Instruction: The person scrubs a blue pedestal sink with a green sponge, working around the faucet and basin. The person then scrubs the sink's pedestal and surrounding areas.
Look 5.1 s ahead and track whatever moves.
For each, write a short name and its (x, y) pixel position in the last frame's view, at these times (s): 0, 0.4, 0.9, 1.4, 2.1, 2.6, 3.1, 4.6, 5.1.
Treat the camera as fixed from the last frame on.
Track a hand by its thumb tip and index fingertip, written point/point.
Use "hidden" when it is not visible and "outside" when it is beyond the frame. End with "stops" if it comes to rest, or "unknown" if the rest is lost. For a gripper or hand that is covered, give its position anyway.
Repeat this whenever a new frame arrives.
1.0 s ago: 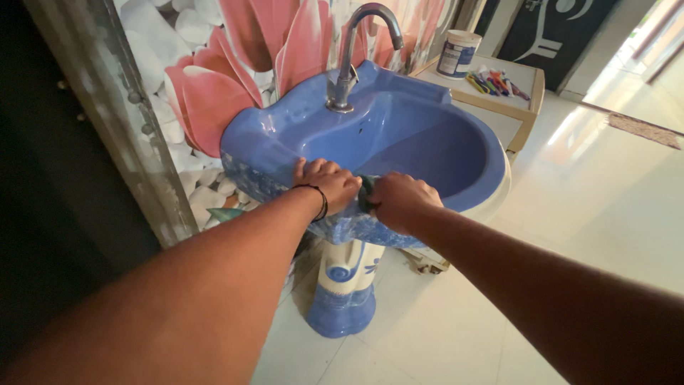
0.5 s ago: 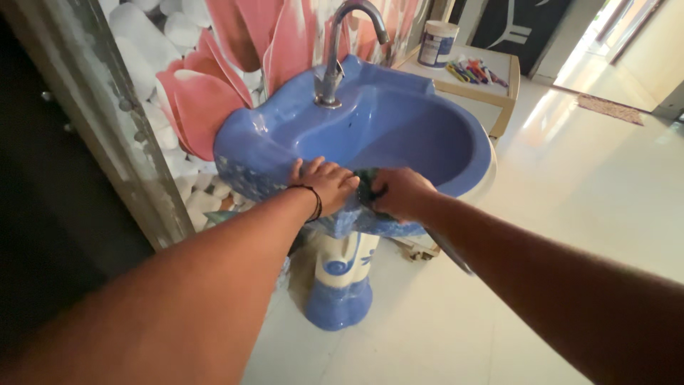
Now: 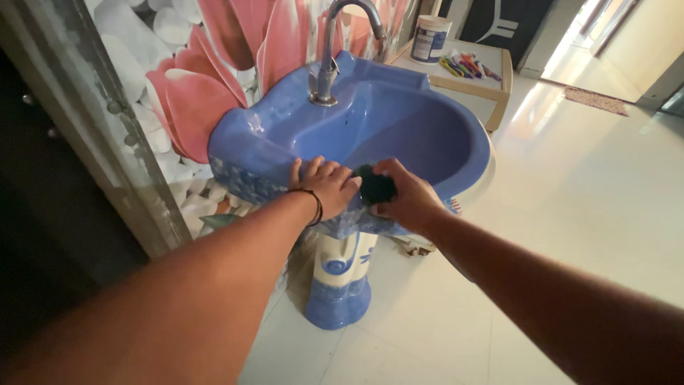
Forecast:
green sponge: (375, 186) (371, 185) (391, 191) (415, 183) (405, 181) (369, 184) (400, 184) (422, 180) (361, 186)
left hand: (356, 181)/(350, 170) (357, 182)/(350, 170) (359, 185)/(355, 177) (360, 185)/(353, 180) (358, 181)/(353, 177) (357, 180)/(351, 173) (354, 180)/(350, 176) (370, 221)/(365, 175) (350, 229)/(336, 174)
right hand: (372, 212)/(377, 169) (369, 211)/(377, 173) (386, 204)/(392, 189) (415, 196)/(418, 189) (406, 195)/(407, 185) (374, 204)/(378, 197) (411, 202)/(405, 195) (429, 195)/(425, 187) (370, 199)/(372, 192)

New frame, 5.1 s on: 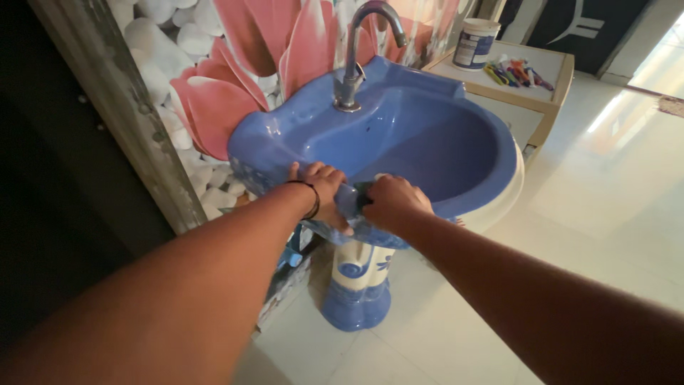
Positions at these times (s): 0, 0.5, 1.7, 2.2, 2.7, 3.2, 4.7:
green sponge: (363, 195) (362, 196) (354, 180) (363, 196) (362, 196) (421, 194) (425, 188)
left hand: (347, 236)/(344, 180) (346, 236)/(345, 182) (345, 234)/(342, 183) (345, 233)/(344, 180) (345, 232)/(338, 178) (349, 230)/(337, 172) (431, 227)/(405, 210)
right hand: (370, 208)/(375, 201) (370, 206)/(368, 204) (359, 189)/(358, 188) (371, 206)/(366, 201) (372, 207)/(365, 200) (425, 207)/(424, 205) (438, 207)/(428, 200)

